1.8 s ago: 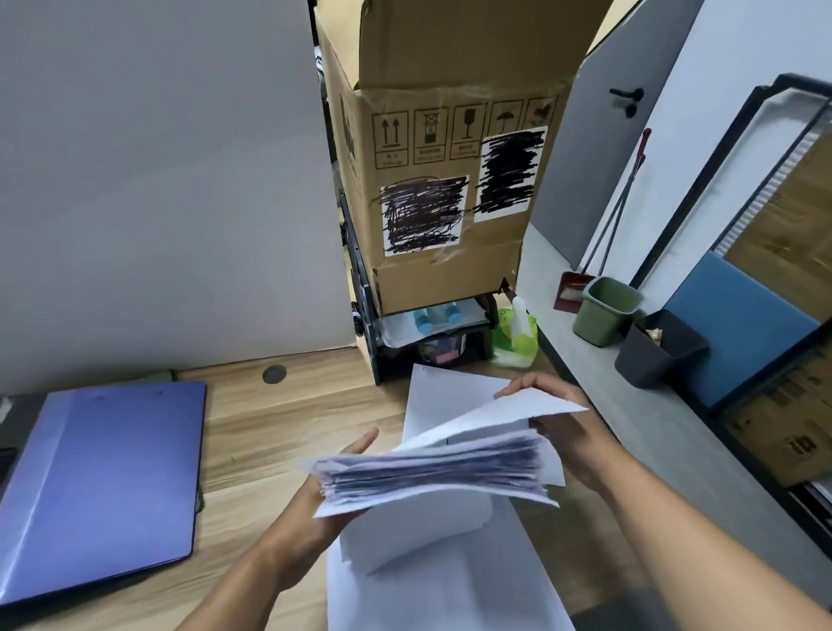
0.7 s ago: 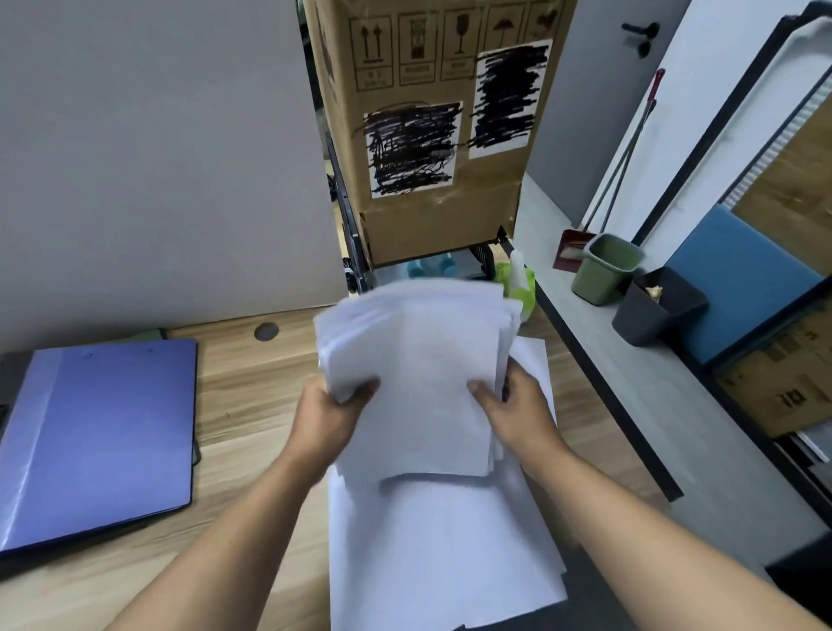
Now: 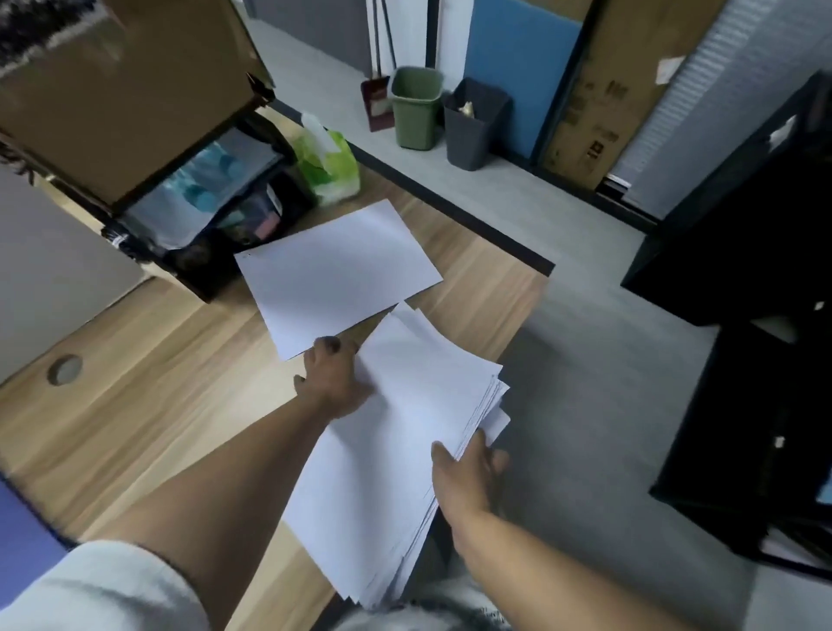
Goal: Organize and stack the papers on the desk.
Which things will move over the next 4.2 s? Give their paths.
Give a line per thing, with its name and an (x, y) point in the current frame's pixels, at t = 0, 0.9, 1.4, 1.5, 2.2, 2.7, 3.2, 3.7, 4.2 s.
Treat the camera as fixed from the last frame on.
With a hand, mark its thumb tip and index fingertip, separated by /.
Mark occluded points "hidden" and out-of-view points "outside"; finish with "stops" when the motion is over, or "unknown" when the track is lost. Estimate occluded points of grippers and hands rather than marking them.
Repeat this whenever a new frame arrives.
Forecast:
thick stack of white paper: (390, 449) (405, 320) (365, 300) (367, 301) (301, 394) (72, 369) (156, 409) (125, 439) (134, 431)
left hand: (371, 389)/(356, 344) (341, 323)/(308, 320) (368, 314)/(366, 310) (358, 314)/(355, 312) (217, 440)/(180, 450) outside (21, 529)/outside outside outside
right hand: (437, 445)/(459, 438) (436, 268)/(418, 256) (330, 255)/(314, 243) (327, 263)/(309, 240) (260, 336)/(226, 313) (49, 357)/(44, 329) (137, 431)/(141, 366) (49, 331)/(109, 345) (38, 388)/(116, 342)

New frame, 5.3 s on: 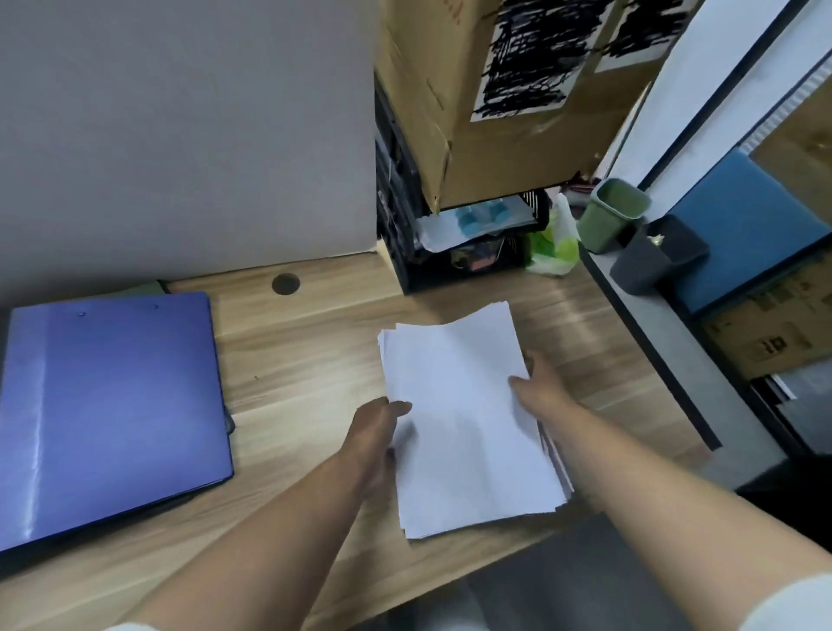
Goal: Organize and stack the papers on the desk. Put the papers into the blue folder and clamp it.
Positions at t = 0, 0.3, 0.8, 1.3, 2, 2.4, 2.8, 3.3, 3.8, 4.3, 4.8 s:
thick stack of white paper: (468, 419) (514, 402) (529, 384) (540, 374) (540, 374) (540, 374) (540, 374) (540, 374) (540, 374) (557, 375) (556, 375)
blue folder: (110, 410) (110, 410) (110, 410) (110, 410) (162, 397) (277, 365) (289, 378) (277, 428) stops
left hand: (409, 411)/(416, 412) (476, 391)/(477, 384) (514, 373)/(506, 355) (417, 366)/(396, 343) (86, 498)/(51, 452) (239, 378)/(253, 373) (203, 377)/(210, 345) (109, 488)/(74, 441) (490, 419)/(491, 375) (504, 411)/(515, 369) (492, 423)/(497, 368)
right hand: (514, 381)/(511, 361) (542, 366)/(542, 364) (569, 348)/(562, 342) (492, 352)/(494, 327) (202, 448)/(203, 459) (280, 419)/(260, 342) (316, 393)/(306, 349) (417, 452)/(420, 412) (589, 391)/(592, 372) (611, 371)/(614, 363) (621, 368)/(618, 362)

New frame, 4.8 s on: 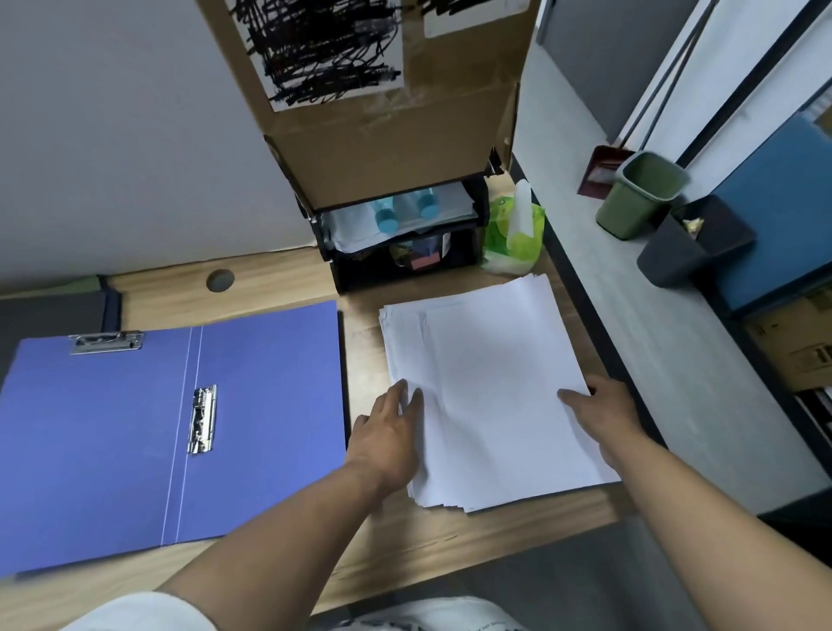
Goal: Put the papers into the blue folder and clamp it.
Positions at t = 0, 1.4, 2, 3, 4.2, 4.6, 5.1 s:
neat sheaf of white paper: (510, 390) (537, 355) (429, 373) (305, 423) (310, 421) (307, 425) (303, 426)
left hand: (396, 446)/(416, 383) (454, 349)/(457, 309) (363, 358)/(368, 345) (195, 486)/(183, 437) (161, 427)/(174, 382) stops
right hand: (561, 392)/(558, 385) (580, 387)/(598, 341) (474, 377)/(473, 335) (331, 423)/(324, 391) (332, 419)/(324, 384) (329, 427)/(321, 394) (327, 427)/(322, 393)

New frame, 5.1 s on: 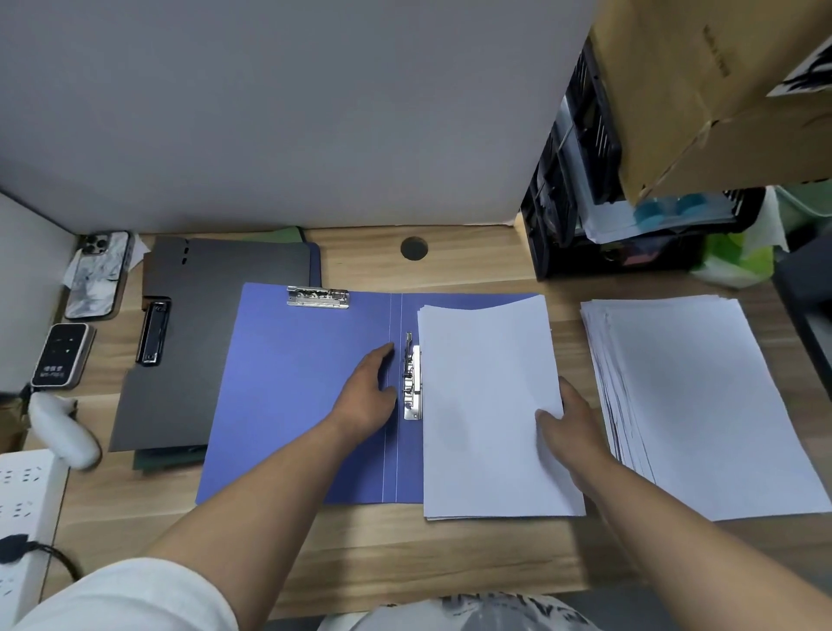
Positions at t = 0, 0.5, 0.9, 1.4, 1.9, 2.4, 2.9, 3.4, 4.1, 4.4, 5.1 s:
uneven sheaf of white paper: hidden hidden hidden hidden hidden hidden hidden (718, 412) (771, 393) outside (628, 404)
left hand: (385, 391)/(386, 347) (385, 390)/(387, 345) (396, 363)/(395, 329) (396, 385)/(388, 404) (413, 409)/(408, 435) (429, 426)/(426, 452) (639, 432)/(635, 394) (637, 439)/(650, 390) (712, 407)/(652, 351) (809, 350)/(783, 322) (577, 366)/(573, 356)
right hand: (547, 417)/(536, 381) (540, 422)/(530, 389) (529, 407)/(532, 379) (533, 391)/(553, 369) (493, 428)/(489, 391) (517, 441)/(506, 399) (770, 416)/(799, 396) (801, 422)/(792, 410) outside outside (705, 385)/(695, 363)

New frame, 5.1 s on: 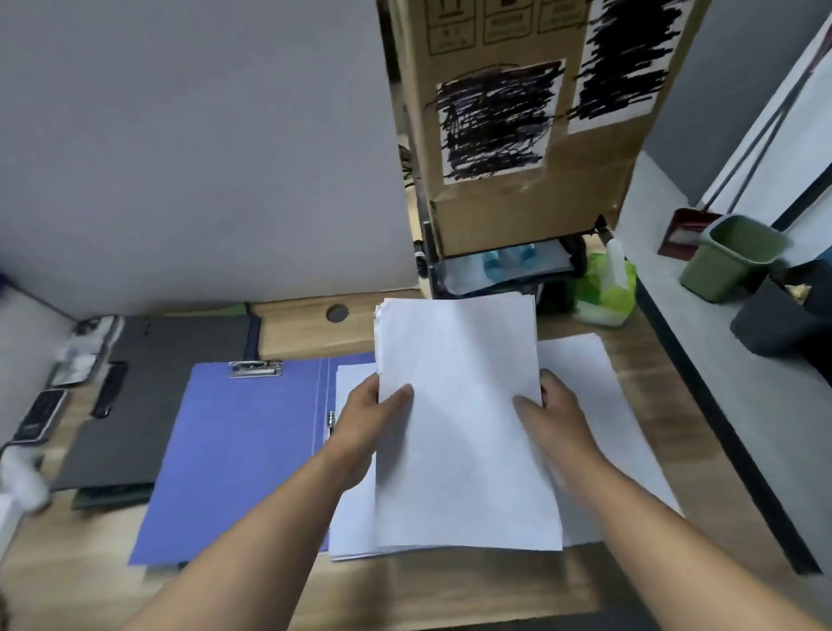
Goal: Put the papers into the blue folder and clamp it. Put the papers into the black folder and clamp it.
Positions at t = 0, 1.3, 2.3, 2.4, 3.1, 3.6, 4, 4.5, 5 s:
blue folder: (299, 449) (299, 449) (299, 449) (299, 449) (299, 449) (299, 449) (286, 443) (305, 387) (343, 382)
uneven sheaf of white paper: (462, 423) (200, 477) (204, 459) (203, 457) (204, 458) (205, 454) (205, 454) (267, 477) hidden
left hand: (408, 390)/(412, 384) (195, 454)/(204, 458) (198, 438)/(204, 438) (198, 438)/(204, 436) (199, 440)/(206, 440) (167, 433)/(160, 425) (169, 445)/(141, 452) (261, 352)/(279, 366) (300, 436)/(303, 445)
right hand: (517, 400)/(510, 382) (229, 391)/(219, 362) (270, 344)/(264, 342) (256, 345)/(252, 341) (239, 409)/(230, 359) (285, 428)/(304, 402) (298, 461)/(314, 459) (381, 379)/(375, 385) (417, 425)/(416, 432)

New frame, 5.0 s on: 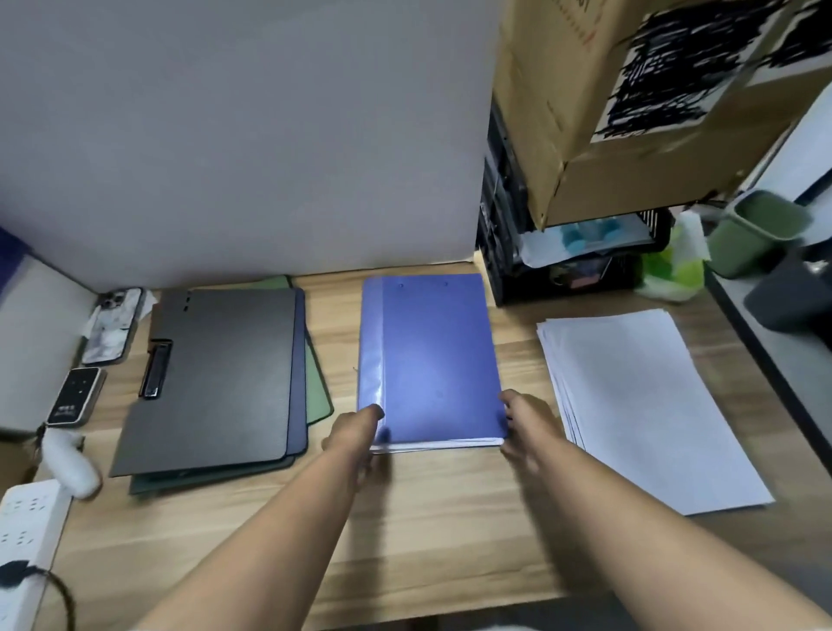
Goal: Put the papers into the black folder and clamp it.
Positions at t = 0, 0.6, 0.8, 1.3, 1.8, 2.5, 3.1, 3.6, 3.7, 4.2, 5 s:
blue folder: (432, 359) (386, 353) stops
black folder: (214, 377) (214, 377) (232, 376) (331, 353) (353, 361) (349, 402) (309, 410) stops
thin sheaf of white paper: hidden hidden hidden hidden hidden hidden hidden hidden (676, 415) (687, 416) (723, 325)
left hand: (381, 414)/(374, 422) (172, 438)/(134, 408) (141, 437)/(123, 439) (226, 410)/(235, 421) (345, 343)/(332, 308) (195, 424)/(166, 400) (537, 425)/(546, 399) (588, 451)/(594, 410) (589, 450)/(599, 403) (587, 452)/(589, 397) (675, 353)/(660, 330)
right hand: (502, 402)/(500, 410) (288, 443)/(286, 439) (266, 441)/(270, 445) (343, 364)/(337, 355) (302, 391)/(320, 351) (457, 427)/(474, 396) (648, 434)/(665, 409) (718, 414)/(721, 407) (728, 418)/(724, 407) (746, 419)/(739, 421) (799, 371)/(793, 340)

